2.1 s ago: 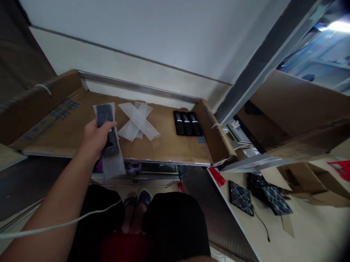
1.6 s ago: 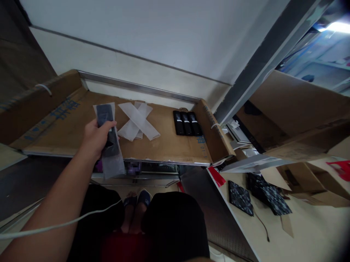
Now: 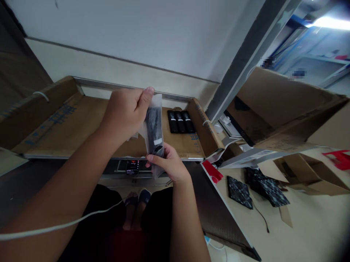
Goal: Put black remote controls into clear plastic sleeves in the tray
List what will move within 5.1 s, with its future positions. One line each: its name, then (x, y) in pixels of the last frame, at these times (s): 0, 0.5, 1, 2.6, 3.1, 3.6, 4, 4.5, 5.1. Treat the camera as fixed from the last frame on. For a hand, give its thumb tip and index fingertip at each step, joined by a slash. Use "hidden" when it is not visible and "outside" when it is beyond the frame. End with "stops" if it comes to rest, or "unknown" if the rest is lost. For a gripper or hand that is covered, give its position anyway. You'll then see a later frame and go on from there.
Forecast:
black remote control: (155, 135) (153, 138) (180, 121) (161, 118) stops
clear plastic sleeve: (155, 135) (147, 108) hidden (103, 139) (104, 140) (104, 139) (103, 138) (100, 131) (119, 125)
left hand: (155, 91)/(146, 114) (139, 56)/(142, 81) unknown
right hand: (147, 157)/(151, 152) (142, 162)/(150, 157) (174, 132)/(180, 124) (164, 125)/(165, 123) (166, 130)/(163, 129) (200, 127)/(196, 129) (160, 125)/(158, 131) (116, 145)/(120, 145) (146, 123)/(145, 128)

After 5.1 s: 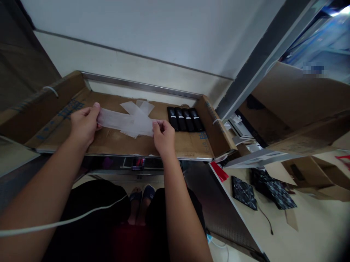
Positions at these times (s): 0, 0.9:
left hand: (98, 104)/(99, 114) (95, 101)/(108, 117)
right hand: (154, 121)/(153, 125) (163, 118)/(160, 125)

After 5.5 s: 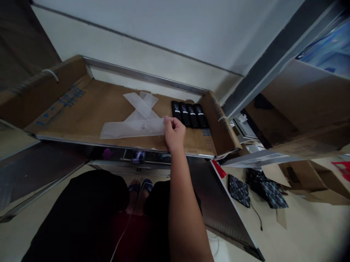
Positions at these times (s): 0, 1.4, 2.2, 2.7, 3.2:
clear plastic sleeve: (134, 129) (136, 128) (154, 203) (154, 179) (160, 174)
right hand: (167, 116)/(165, 125) (167, 117)/(166, 125) (164, 172)/(164, 173) (168, 160)/(162, 157) (170, 173)/(164, 172)

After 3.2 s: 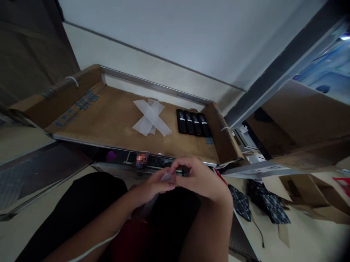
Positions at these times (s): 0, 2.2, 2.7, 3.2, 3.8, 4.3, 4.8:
clear plastic sleeve: (166, 180) (161, 183) (162, 184) (167, 183) (169, 186) stops
left hand: (176, 186)/(175, 179) (180, 183)/(172, 181) (179, 184)/(172, 182) (179, 190)/(175, 187) (181, 195)/(180, 188) (178, 193)/(177, 190) (177, 191)/(175, 191)

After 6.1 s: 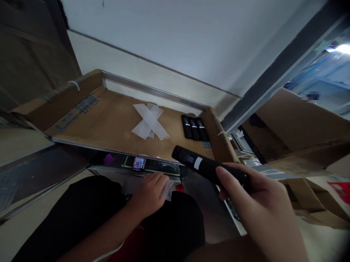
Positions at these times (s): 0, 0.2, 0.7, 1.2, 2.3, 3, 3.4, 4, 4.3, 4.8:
black remote control: (205, 167) (203, 185) (191, 185) (172, 181) (163, 177) (166, 187) (171, 184) (166, 183) (169, 185) (166, 187)
clear plastic sleeve: (153, 189) (143, 183) (146, 186) (149, 188) (162, 189) (168, 189) (171, 189) (169, 187) (170, 189) (167, 189)
left hand: (164, 183)/(167, 187) (157, 176)/(161, 178) (157, 181)/(164, 175) (160, 187)/(167, 178) (172, 184)/(164, 160) (173, 188)/(177, 175) (169, 179)/(167, 184) (169, 185)/(165, 185) (169, 183)/(166, 185) (166, 182)/(164, 187)
right hand: (216, 171)/(213, 168) (212, 188)/(210, 181) (201, 182)/(198, 178) (180, 175)/(179, 183) (152, 197)/(156, 169) (156, 185)/(155, 181) (160, 184)/(163, 184) (162, 185)/(163, 182) (162, 186)/(164, 182) (159, 188)/(160, 182)

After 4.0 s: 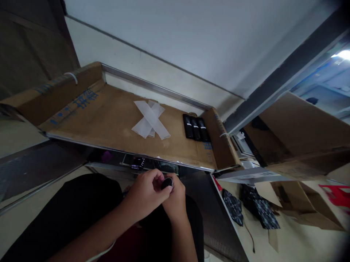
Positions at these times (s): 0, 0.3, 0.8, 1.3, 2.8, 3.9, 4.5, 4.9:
black remote control: (167, 185) (170, 187) (167, 189) (171, 195) (208, 190) (107, 99) (112, 100) (112, 100)
clear plastic sleeve: (169, 189) (170, 191) (167, 191) (166, 194) (212, 180) (102, 108) (106, 105) (106, 105)
clear plastic sleeve: (152, 119) (152, 119) (152, 119) (152, 119) (152, 119) (152, 119) (152, 118) (141, 120)
left hand: (168, 187)/(165, 186) (169, 184)/(165, 186) (165, 182)/(164, 189) (165, 190)/(164, 192) (164, 171)/(178, 204) (116, 102)/(110, 93) (136, 124)/(135, 123) (155, 144)/(162, 133)
right hand: (162, 185)/(163, 183) (161, 187)/(164, 183) (158, 188)/(160, 183) (162, 194)/(158, 191) (225, 177)/(216, 172) (184, 143)/(183, 141) (167, 135)/(162, 132) (163, 136)/(158, 134)

